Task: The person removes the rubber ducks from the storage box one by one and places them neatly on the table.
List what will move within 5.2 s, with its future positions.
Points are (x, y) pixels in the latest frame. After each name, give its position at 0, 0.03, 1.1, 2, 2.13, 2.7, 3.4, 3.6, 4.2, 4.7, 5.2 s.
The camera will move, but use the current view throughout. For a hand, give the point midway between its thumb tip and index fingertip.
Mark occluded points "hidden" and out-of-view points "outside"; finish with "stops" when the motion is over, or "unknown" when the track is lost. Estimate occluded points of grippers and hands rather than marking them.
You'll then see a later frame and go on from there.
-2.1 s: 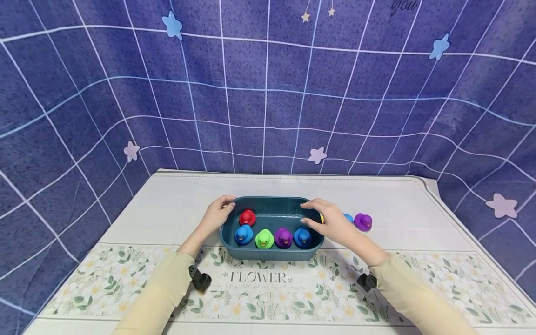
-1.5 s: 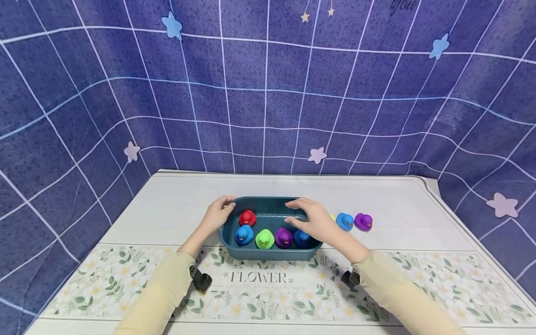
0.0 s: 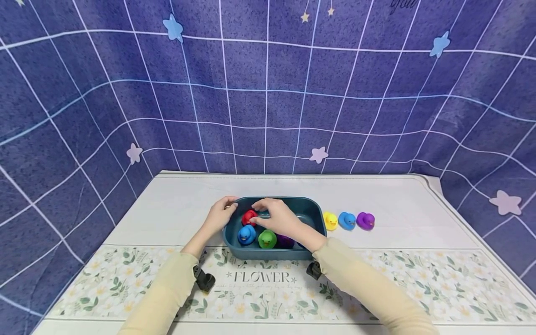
red rubber duck: (249, 218) (249, 218) (255, 224) (256, 222) (256, 221) (262, 217) (272, 221) (276, 222) (289, 221) (295, 220) (309, 217)
right hand: (245, 215) (245, 215) (246, 220) (249, 220) (249, 219) (254, 215) (264, 219) (267, 221) (282, 218) (290, 218) (303, 216)

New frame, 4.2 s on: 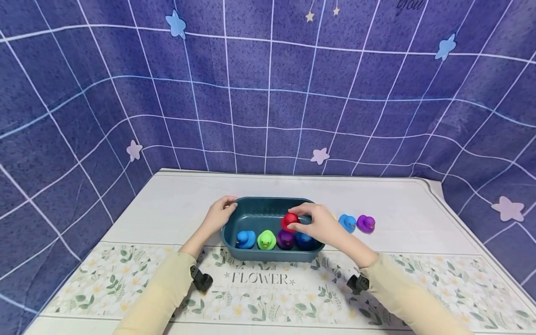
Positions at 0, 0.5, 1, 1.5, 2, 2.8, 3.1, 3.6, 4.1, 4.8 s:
red rubber duck: (290, 222) (296, 221) (310, 219) (321, 217) (329, 216) (346, 217) (351, 217) (361, 217) (371, 217) (384, 218)
right hand: (282, 219) (290, 220) (304, 218) (315, 216) (325, 215) (343, 216) (348, 216) (358, 214) (367, 214) (381, 216)

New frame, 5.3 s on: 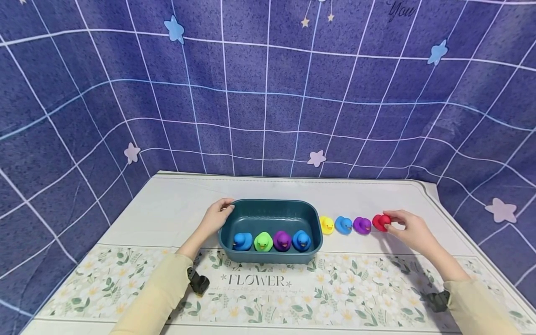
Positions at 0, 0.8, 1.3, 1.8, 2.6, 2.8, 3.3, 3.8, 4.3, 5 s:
right hand: (380, 220) (379, 223) (379, 223) (378, 223) (369, 221) (364, 220) (348, 224) (336, 224) (317, 223) (299, 225)

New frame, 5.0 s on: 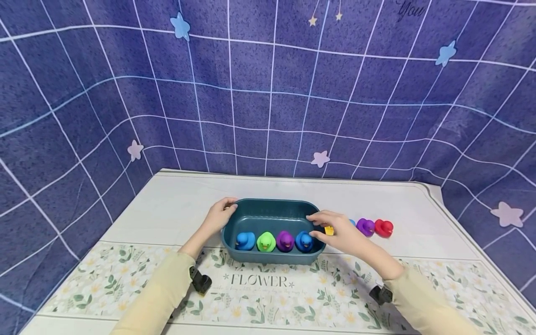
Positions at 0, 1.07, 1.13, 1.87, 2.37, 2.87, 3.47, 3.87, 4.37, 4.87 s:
blue rubber duck: (304, 241) (303, 241) (303, 241) (303, 240) (303, 234) (306, 232) (312, 228) (318, 231) (328, 232) (336, 232)
right hand: (303, 226) (297, 238) (297, 239) (297, 239) (297, 232) (300, 230) (308, 229) (314, 231) (325, 232) (333, 232)

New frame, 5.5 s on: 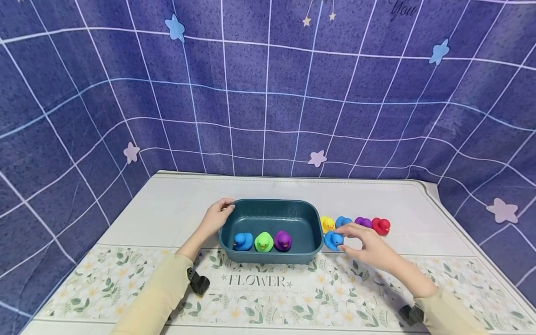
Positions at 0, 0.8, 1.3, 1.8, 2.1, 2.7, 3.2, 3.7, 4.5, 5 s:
right hand: (331, 240) (330, 245) (330, 246) (331, 243) (331, 240) (324, 228) (306, 229) (293, 231) (275, 236) (273, 238)

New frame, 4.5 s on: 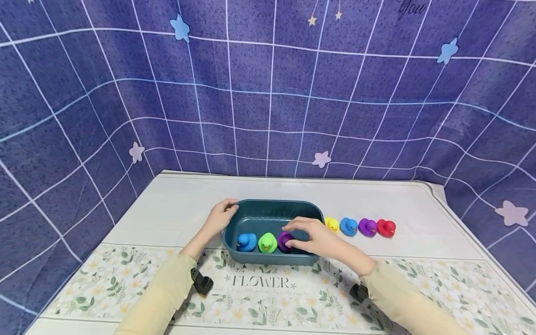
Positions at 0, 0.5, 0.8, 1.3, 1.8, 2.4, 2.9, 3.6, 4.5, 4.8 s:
purple rubber duck: (286, 242) (286, 242) (286, 242) (287, 243) (287, 242) (289, 236) (294, 236) (308, 231) (325, 233) (329, 233)
right hand: (279, 237) (276, 239) (278, 241) (279, 243) (280, 241) (282, 238) (287, 236) (303, 231) (320, 235) (324, 235)

